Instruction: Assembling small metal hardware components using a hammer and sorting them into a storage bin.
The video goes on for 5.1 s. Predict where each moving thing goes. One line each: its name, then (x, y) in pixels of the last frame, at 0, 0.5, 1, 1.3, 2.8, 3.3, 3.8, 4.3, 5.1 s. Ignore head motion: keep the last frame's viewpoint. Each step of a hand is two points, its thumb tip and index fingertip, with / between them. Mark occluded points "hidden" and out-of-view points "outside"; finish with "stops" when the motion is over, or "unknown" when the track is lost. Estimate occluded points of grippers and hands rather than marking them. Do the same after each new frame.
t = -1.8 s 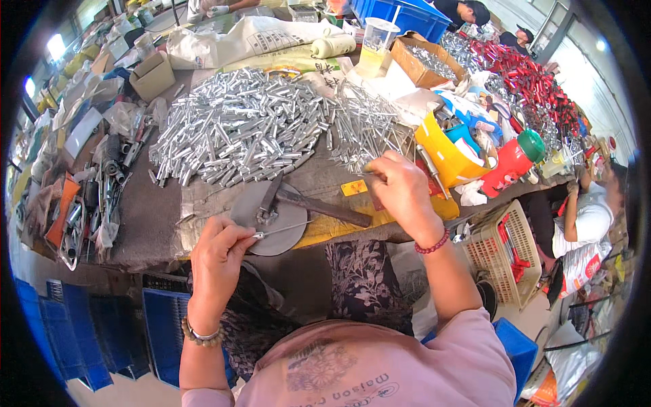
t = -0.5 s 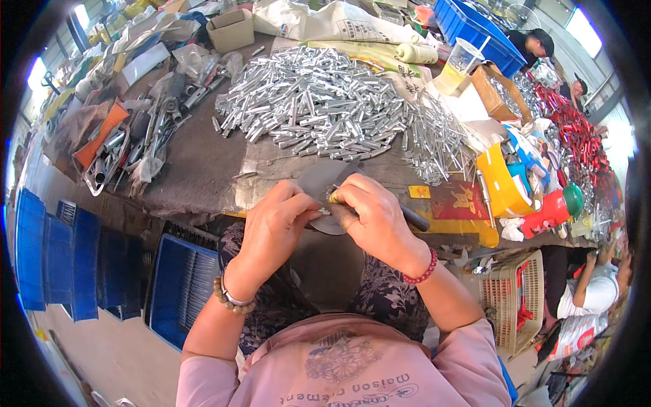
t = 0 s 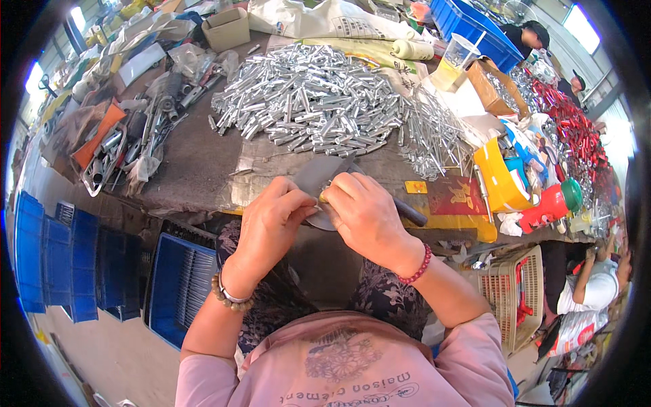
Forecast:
small hammer: (403, 209) (403, 209) (371, 184) (364, 190) (366, 185) stops
metal socket with rod: (319, 208) (319, 206) (330, 206) (330, 206) (316, 227) (221, 242) hidden hidden hidden
left hand: (310, 211)/(307, 204) (309, 209)/(307, 203) (310, 209)/(308, 202) (312, 210)/(309, 204) (305, 228)/(290, 202) (227, 252)/(212, 239) (188, 319)/(188, 320) (187, 316)/(189, 317) (248, 170)/(243, 160)
right hand: (335, 210)/(329, 200) (336, 207)/(328, 195) (390, 200)/(379, 176) (384, 218)/(367, 191) (328, 272)/(324, 260) (362, 224)/(364, 197) (375, 211)/(373, 196) (373, 215)/(371, 200) (360, 240)/(355, 229)

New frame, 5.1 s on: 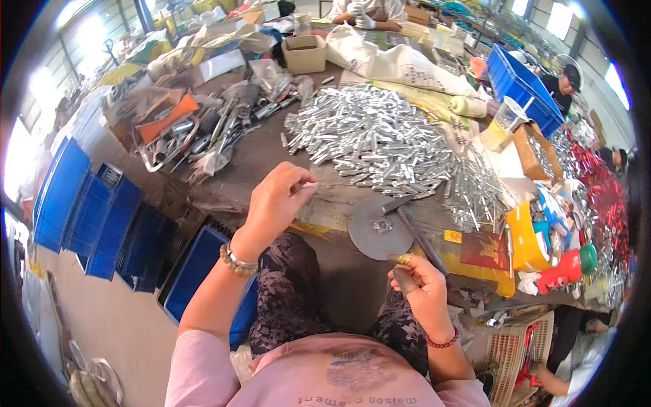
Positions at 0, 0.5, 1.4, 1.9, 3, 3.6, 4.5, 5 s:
silver metal socket: hidden hidden (330, 188) hidden (311, 192) (363, 238) stops
thin metal rod: hidden hidden hidden hidden (417, 249) (387, 246) (380, 243) (387, 245)
left hand: (310, 192)/(308, 181) (318, 168)/(312, 159) (327, 187)/(321, 181) (335, 191)/(333, 185) (310, 197)/(307, 188) (356, 242)/(360, 231) stops
right hand: (396, 273)/(394, 263) (407, 281)/(404, 272) (400, 288)/(395, 274) (425, 279)/(426, 262) (427, 259)/(430, 253) (406, 261)/(403, 250) (394, 250)/(395, 249) (476, 236)/(478, 230)

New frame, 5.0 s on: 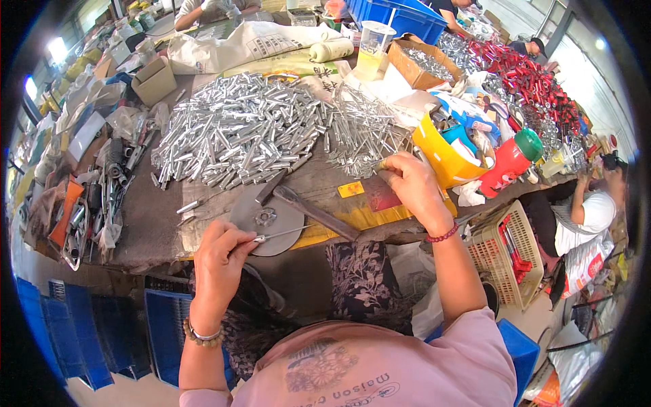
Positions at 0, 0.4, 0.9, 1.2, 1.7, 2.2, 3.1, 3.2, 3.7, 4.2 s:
small hammer: (307, 209) (307, 209) (307, 209) (307, 209) (307, 209) (290, 202) (307, 219) (305, 219) (302, 207) (302, 207)
silver metal socket: (257, 239) (260, 239) (261, 237) (263, 237) (265, 236) (262, 236) (275, 233) stops
thin metal rod: (286, 232) (285, 234) (288, 230) (272, 233) (273, 235) (289, 231) (300, 234) (299, 234) (297, 238) (293, 258)
left hand: (252, 244)/(249, 237) (255, 246)/(251, 240) (254, 244)/(250, 237) (257, 242)/(251, 237) (259, 243)/(255, 236) (257, 243)/(250, 238) (268, 241)/(263, 237) (271, 240)/(265, 236) (269, 239)/(261, 230) (273, 246)/(260, 222)
right hand: (384, 175)/(384, 168) (385, 177)/(388, 176) (349, 191)/(350, 181) (283, 235)/(275, 225) (278, 234)/(274, 226) (317, 216)/(305, 197) (331, 230)/(309, 209) (330, 226)/(310, 208) (329, 241)/(323, 234) (307, 275)/(301, 266)

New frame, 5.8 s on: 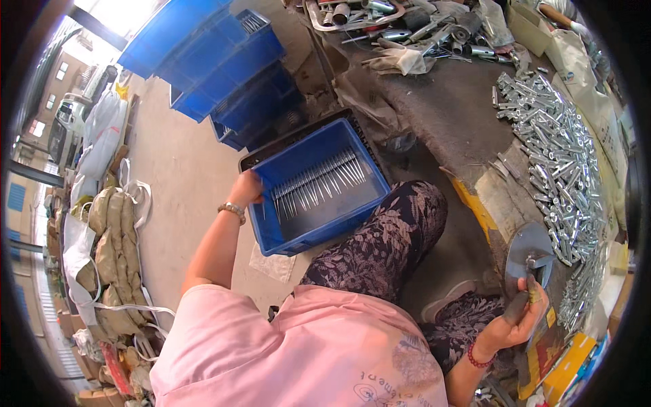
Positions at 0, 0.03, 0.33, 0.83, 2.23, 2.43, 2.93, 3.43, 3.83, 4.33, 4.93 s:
silver metal socket: (508, 165) (508, 165) (508, 165) (508, 165) (518, 193) (518, 256) (512, 259) (509, 258) (506, 258) (505, 257) (502, 248)
thin metal rod: hidden hidden hidden hidden hidden hidden hidden (518, 276) (518, 277) (513, 277) (508, 264)
left hand: (260, 187)/(259, 182) (263, 187)/(263, 183) (266, 187)/(264, 185) (280, 191)/(280, 193) (508, 193)/(513, 188) (510, 251)/(519, 246) (504, 255)/(512, 248) (500, 251)/(509, 245) (496, 250)/(506, 245) (495, 250)/(504, 248) (493, 240)/(500, 238)
right hand: (524, 294)/(529, 278) (524, 295)/(529, 279) (524, 294)/(528, 280) (516, 294)/(519, 285) (557, 336)/(563, 331) (572, 311)/(574, 305) (549, 306)/(558, 302) (518, 296)/(519, 301) (520, 294)/(519, 297) (534, 307)/(542, 302) (550, 312)/(555, 314)

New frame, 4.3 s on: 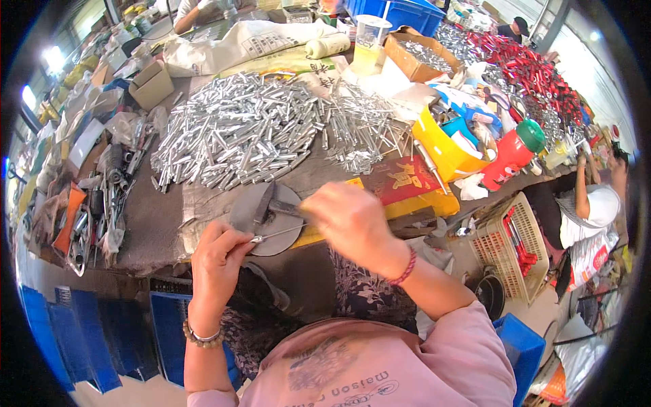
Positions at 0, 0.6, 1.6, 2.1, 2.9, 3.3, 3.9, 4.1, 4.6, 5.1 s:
small hammer: (289, 209) (289, 209) (289, 209) (289, 209) (293, 223) (287, 215) (299, 206) stops
silver metal socket: (256, 239) (249, 240) (262, 237) (262, 237) (260, 237) (261, 236) (260, 240) (259, 247) (178, 299) hidden
thin metal rod: (284, 231) (274, 231) hidden hidden (282, 232) (284, 228) (283, 262) (279, 273) (203, 322) (212, 370)
left hand: (248, 246)/(246, 239) (240, 245)/(239, 239) (255, 244)/(251, 238) (255, 245)/(250, 237) (253, 244)/(250, 236) (255, 244)/(250, 235) (247, 254)/(238, 235) (257, 259)/(243, 237) (186, 307)/(175, 298) (193, 365)/(192, 365)
right hand: (318, 215)/(311, 209) (360, 178)/(362, 173) (273, 232)/(271, 226) (275, 233)/(272, 225) (318, 239)/(290, 224) (311, 228)/(283, 210) (293, 282)/(291, 271) (287, 293)/(281, 282) (312, 231)/(306, 211) (323, 220)/(316, 205)

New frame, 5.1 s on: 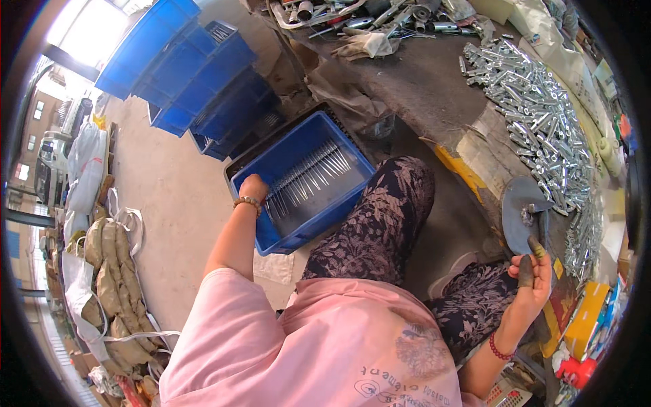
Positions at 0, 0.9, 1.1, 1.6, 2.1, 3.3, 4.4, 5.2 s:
silver metal socket: hidden hidden hidden (438, 68) (509, 188) (506, 215) (498, 215) (498, 214)
left hand: (261, 190)/(258, 189) (292, 134)/(284, 132) (388, 76)/(389, 62) (431, 69)/(438, 64) (497, 185)/(510, 180) (497, 213)/(502, 206) (489, 211)/(496, 205) (489, 210)/(499, 205)
right hand: (528, 260)/(532, 244) (511, 257)/(514, 244) (509, 252)/(512, 238) (497, 252)/(508, 237) (576, 256)/(585, 248) (522, 254)/(531, 246) (518, 246)/(525, 237) (560, 275)/(561, 278)

